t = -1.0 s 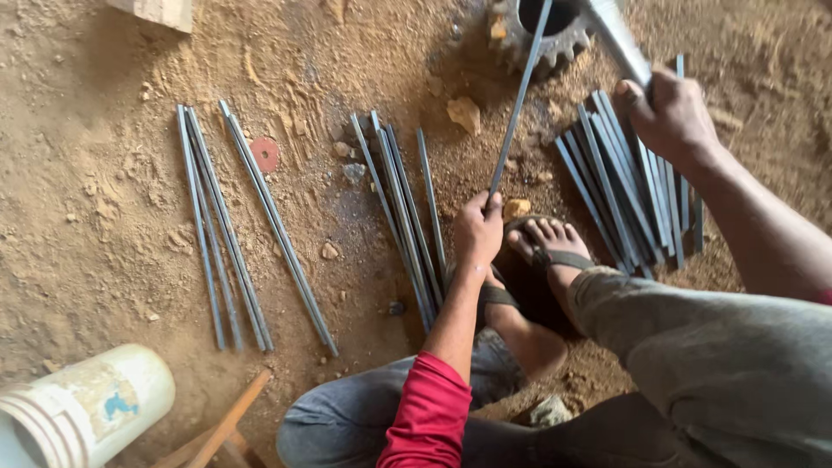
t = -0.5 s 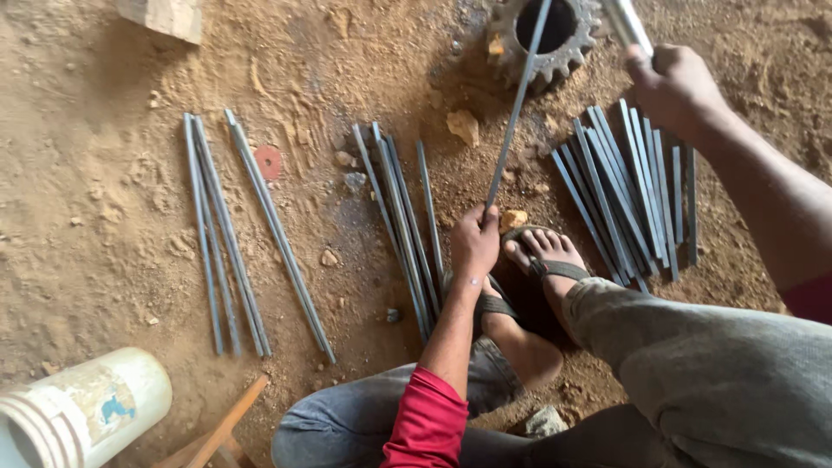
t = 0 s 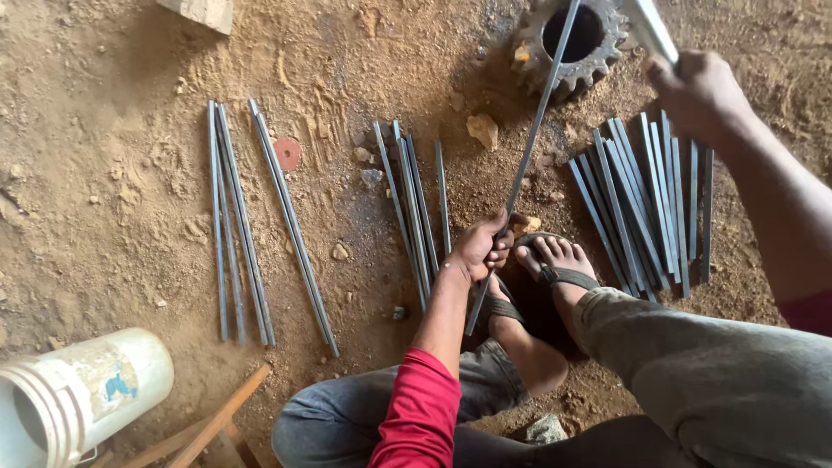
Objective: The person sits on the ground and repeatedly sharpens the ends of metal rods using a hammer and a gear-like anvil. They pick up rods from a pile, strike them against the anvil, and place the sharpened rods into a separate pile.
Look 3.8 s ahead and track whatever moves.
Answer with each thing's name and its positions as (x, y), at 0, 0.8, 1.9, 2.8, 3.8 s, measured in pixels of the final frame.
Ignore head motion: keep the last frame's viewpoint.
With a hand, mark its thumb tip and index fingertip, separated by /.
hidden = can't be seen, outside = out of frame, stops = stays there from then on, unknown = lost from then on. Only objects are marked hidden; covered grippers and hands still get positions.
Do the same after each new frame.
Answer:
long square metal rod: (532, 137) (630, 180) (612, 194) (533, 129) (456, 135)
metal-handled hammer: (653, 29) (659, 139) (652, 140) (689, 85) (647, 82)
left hand: (501, 209)/(524, 224) (589, 124)/(618, 126) (580, 115)/(603, 134) (505, 217)/(512, 223) (439, 245)/(435, 253)
right hand: (666, 77)/(668, 98) (639, 166)/(657, 178) (643, 162)/(658, 173) (672, 111)/(668, 136) (656, 132)/(670, 156)

